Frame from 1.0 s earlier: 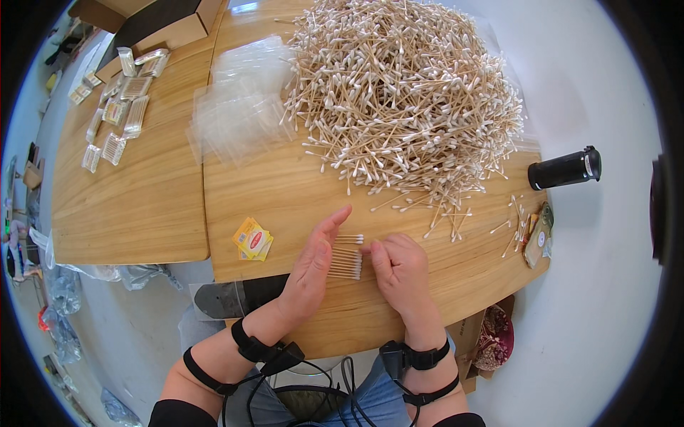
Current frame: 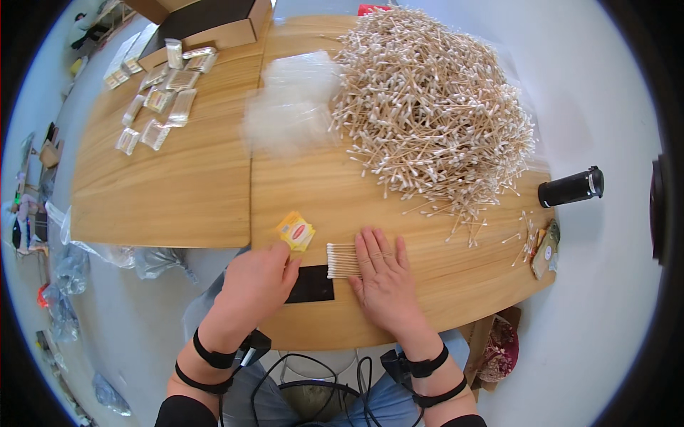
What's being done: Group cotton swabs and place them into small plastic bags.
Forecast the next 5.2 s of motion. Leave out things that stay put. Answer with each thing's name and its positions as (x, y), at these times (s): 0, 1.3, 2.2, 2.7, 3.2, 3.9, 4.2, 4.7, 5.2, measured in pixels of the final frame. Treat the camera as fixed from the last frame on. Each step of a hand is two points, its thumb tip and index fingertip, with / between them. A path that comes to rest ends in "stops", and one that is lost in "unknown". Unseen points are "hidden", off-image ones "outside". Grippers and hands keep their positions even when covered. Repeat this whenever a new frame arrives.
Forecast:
row of aligned cotton swabs: (344, 260) (276, 285) (286, 283) (285, 280) (288, 279) (280, 281) (276, 285) stops
yellow label card: (298, 232) (298, 232) (307, 224) (311, 256) (295, 283) (278, 283) (272, 287) stops
loose clump of cotton swabs: hidden hidden hidden hidden hidden hidden (463, 148) (408, 178) (396, 192)
left hand: (301, 264)/(285, 264) (252, 252)/(249, 250) (289, 277)/(264, 256) (282, 273)/(261, 255) (282, 286)/(265, 256) (274, 287)/(257, 258) (265, 269)/(251, 251) (308, 276)/(300, 265) (344, 356)/(342, 348)
right hand: (353, 277)/(364, 236) (279, 308)/(287, 261) (314, 226)/(329, 221) (326, 245)/(332, 242) (308, 275)/(312, 269) (313, 261)/(322, 247) (433, 159)/(452, 127) (395, 206)/(414, 186) (391, 242)/(405, 219)

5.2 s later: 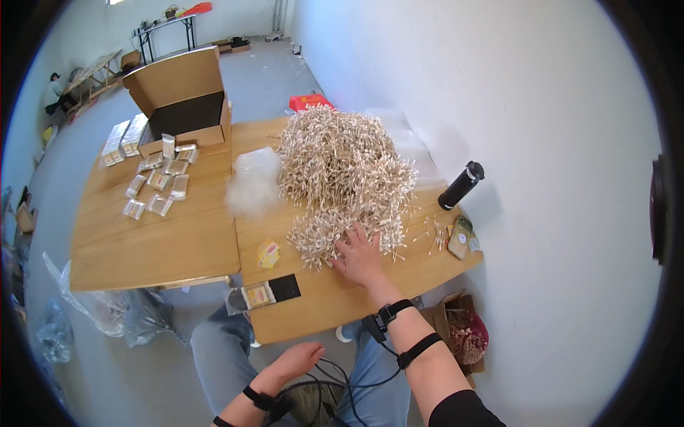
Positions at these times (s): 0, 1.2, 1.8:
loose clump of cotton swabs: (331, 234) (331, 251) (331, 251)
left hand: (323, 353)/(321, 351) (315, 414)/(317, 409) outside
right hand: (332, 261)/(338, 244) (333, 416)/(324, 413) outside

